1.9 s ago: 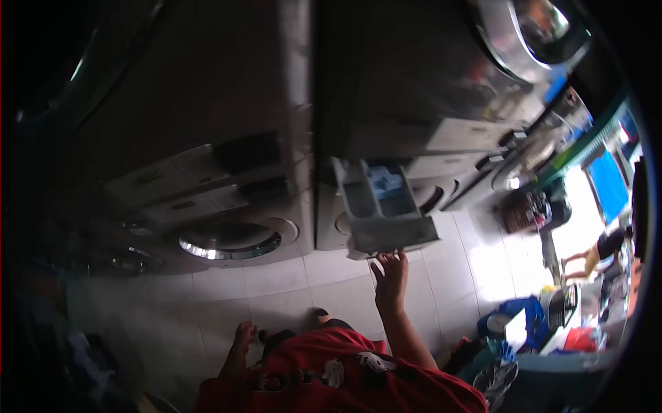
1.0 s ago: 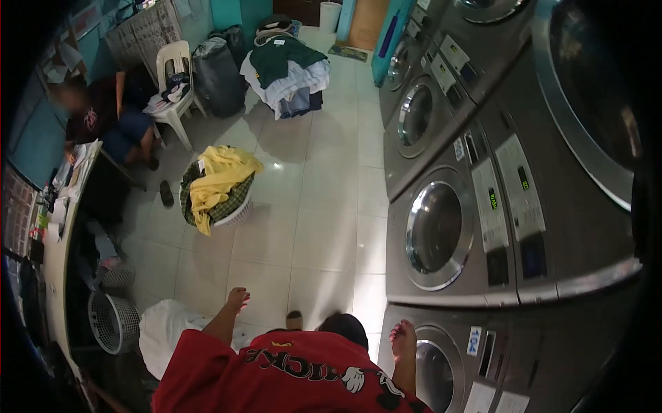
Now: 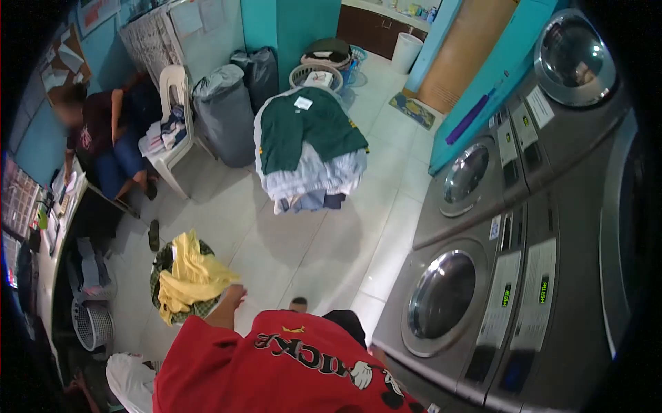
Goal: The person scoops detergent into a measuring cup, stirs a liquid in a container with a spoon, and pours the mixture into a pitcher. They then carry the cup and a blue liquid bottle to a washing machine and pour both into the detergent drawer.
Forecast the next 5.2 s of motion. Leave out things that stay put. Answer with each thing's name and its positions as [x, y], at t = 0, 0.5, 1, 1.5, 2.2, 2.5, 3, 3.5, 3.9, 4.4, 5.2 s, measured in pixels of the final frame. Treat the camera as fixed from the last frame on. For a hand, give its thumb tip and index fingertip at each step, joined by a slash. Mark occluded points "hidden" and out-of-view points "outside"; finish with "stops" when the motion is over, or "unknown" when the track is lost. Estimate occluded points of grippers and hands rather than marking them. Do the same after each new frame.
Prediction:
left hand: [244, 288]/[245, 289] [342, 191]/[339, 193] [302, 136]/[299, 134] [383, 96]/[381, 100] [364, 51]/[363, 52] [361, 49]/[361, 51] [356, 44]/[354, 46] [377, 6]/[376, 8] [385, 6]/[385, 6] [381, 5]/[382, 6] outside
right hand: [366, 347]/[363, 348] [426, 259]/[422, 263] [442, 157]/[440, 159] [439, 144]/[438, 146] [420, 87]/[420, 91] [414, 81]/[414, 83] [397, 36]/[396, 37] [399, 23]/[398, 23] [392, 5]/[392, 7] [384, 7]/[384, 9] [418, 4]/[418, 3]

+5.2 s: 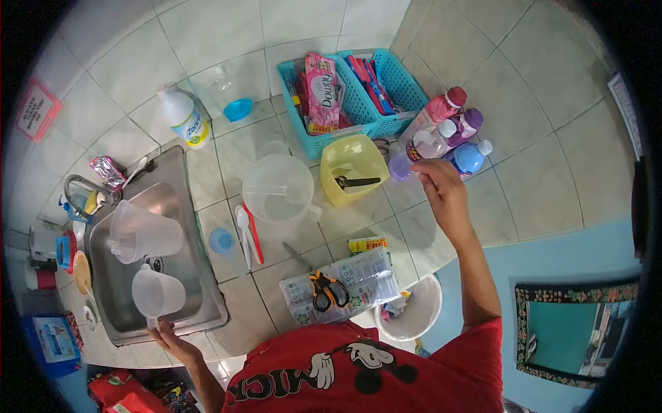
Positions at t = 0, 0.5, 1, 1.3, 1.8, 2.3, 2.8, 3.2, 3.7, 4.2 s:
small clear measuring cup: [158, 293] [160, 277] [167, 271] [172, 267] [176, 272] [212, 278] [237, 284] [233, 284] [238, 274] [280, 271]
black measuring spoon: [356, 182] [347, 173] [351, 154] [351, 166] [351, 184] [368, 177] [378, 189] stops
left hand: [160, 324]/[154, 316] [150, 318]/[145, 306] [159, 305]/[153, 296] [163, 301]/[158, 294] [169, 304]/[165, 298] [199, 307]/[197, 310] [219, 312]/[216, 307] [216, 312]/[215, 307] [227, 305]/[223, 296] [261, 306]/[261, 295]
right hand: [423, 181]/[416, 168] [362, 175]/[364, 174] [369, 171]/[366, 166] [363, 182]/[362, 179] [356, 184]/[355, 178] [383, 179]/[384, 176] [389, 191]/[388, 190] [386, 195]/[384, 195] stops

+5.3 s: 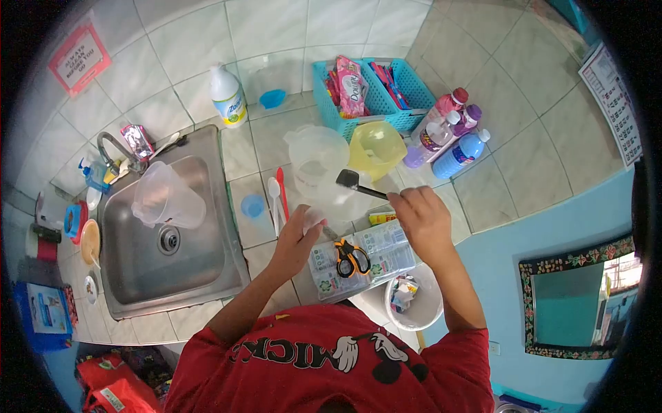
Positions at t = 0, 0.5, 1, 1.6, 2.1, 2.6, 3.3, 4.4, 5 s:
small clear measuring cup: [336, 201] [333, 196] [302, 203] [301, 202] [304, 206] [315, 212] [319, 218] [317, 207] [275, 236]
black measuring spoon: [360, 187] [385, 145] [380, 155] [377, 162] [375, 156] [390, 152] [396, 161] [335, 198] [396, 135]
left hand: [318, 226]/[315, 214] [308, 230]/[307, 217] [285, 237]/[284, 228] [286, 237]/[285, 228] [289, 240]/[287, 231] [296, 244]/[295, 234] [298, 249]/[299, 240] [298, 237]/[297, 225] [261, 268]/[258, 255]
right hand: [400, 211]/[395, 197] [410, 161]/[409, 156] [373, 154]/[374, 153] [375, 164]/[374, 157] [374, 157]/[377, 156] [403, 153]/[401, 154] [408, 168]/[405, 169] [373, 218]/[369, 203] [407, 152]/[408, 150]

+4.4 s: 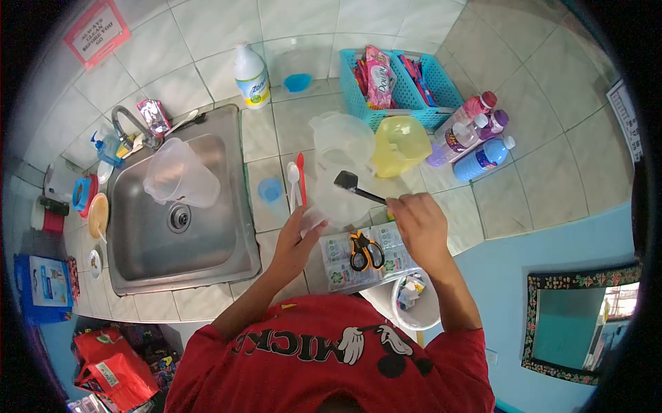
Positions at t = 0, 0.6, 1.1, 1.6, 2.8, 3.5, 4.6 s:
small clear measuring cup: [340, 197] [293, 224] [268, 232] [276, 219] stops
black measuring spoon: [359, 190] [423, 131] [395, 135] stops
red plastic spoon: [302, 178] [302, 178] [302, 178] [301, 175] [309, 167] [298, 207] [282, 224]
large clear pitcher: [181, 174] [181, 174] [181, 174] [181, 174] [186, 172] [198, 194] [199, 208]
left hand: [318, 226]/[318, 214] [275, 255]/[273, 242] [252, 259]/[252, 250] [256, 243]/[253, 232] [146, 181]/[160, 170] [150, 185]/[164, 172] [176, 193]/[177, 178]
right hand: [397, 215]/[395, 199] [434, 150]/[435, 149] [327, 196]/[325, 189] [304, 198]/[313, 197] [320, 192]/[325, 192] [333, 212]/[330, 210] [297, 218]/[298, 219]

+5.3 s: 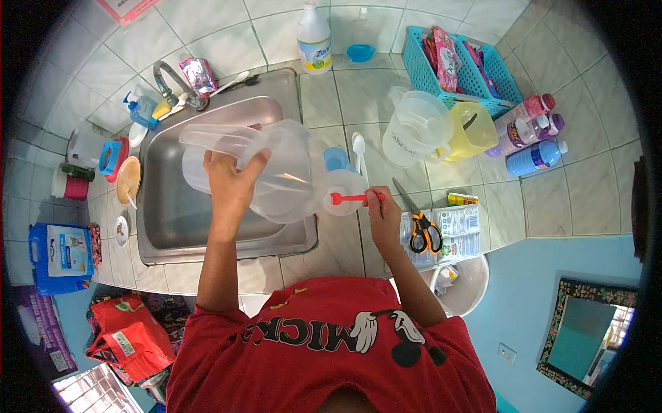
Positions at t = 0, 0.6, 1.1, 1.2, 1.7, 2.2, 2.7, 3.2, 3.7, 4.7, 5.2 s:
red plastic spoon: [354, 198] [354, 198] [354, 198] [353, 198] [353, 198] [352, 198] [352, 198] [357, 197] [342, 206] [353, 200] [357, 186]
large clear pitcher: [261, 170] [260, 170] [260, 170] [260, 171] [261, 170] [260, 170] [260, 170] [266, 170] [248, 143] [236, 135] [237, 135]
left hand: [265, 154]/[258, 132] [270, 156]/[261, 132] [270, 157]/[262, 132] [270, 157]/[262, 131] [273, 158]/[264, 131] [277, 157]/[264, 130] [275, 159]/[264, 131] [261, 155]/[253, 134] [206, 146]/[219, 134] [194, 159]/[207, 146] [250, 183]/[255, 183]
right hand: [370, 193]/[369, 194] [370, 194]/[369, 194] [369, 194]/[368, 194] [369, 194]/[368, 194] [369, 195]/[368, 194] [369, 194]/[368, 193] [369, 194]/[368, 194] [370, 196]/[372, 192] [355, 215]/[355, 209] [364, 199]/[364, 194] [368, 192]/[368, 187]

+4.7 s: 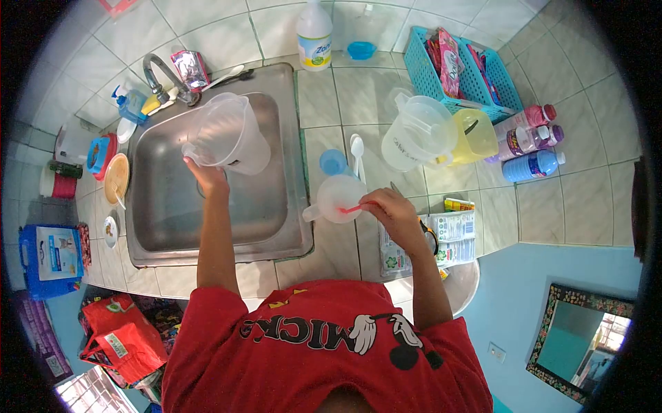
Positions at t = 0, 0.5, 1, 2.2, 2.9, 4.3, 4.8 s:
red plastic spoon: [355, 209] [358, 194] [350, 201] [350, 208] [343, 186] [327, 195] [323, 190]
left hand: [185, 159]/[198, 144] [244, 184]/[248, 183] [273, 185]/[271, 178] [281, 184]/[280, 178] [334, 192]/[334, 172] [314, 187]/[310, 180] [307, 187]/[300, 185]
right hand: [366, 208]/[366, 202] [370, 201]/[370, 195] [364, 206]/[363, 200] [367, 202]/[365, 197] [358, 178]/[356, 168] [453, 129]/[456, 128] [457, 132]/[451, 137]

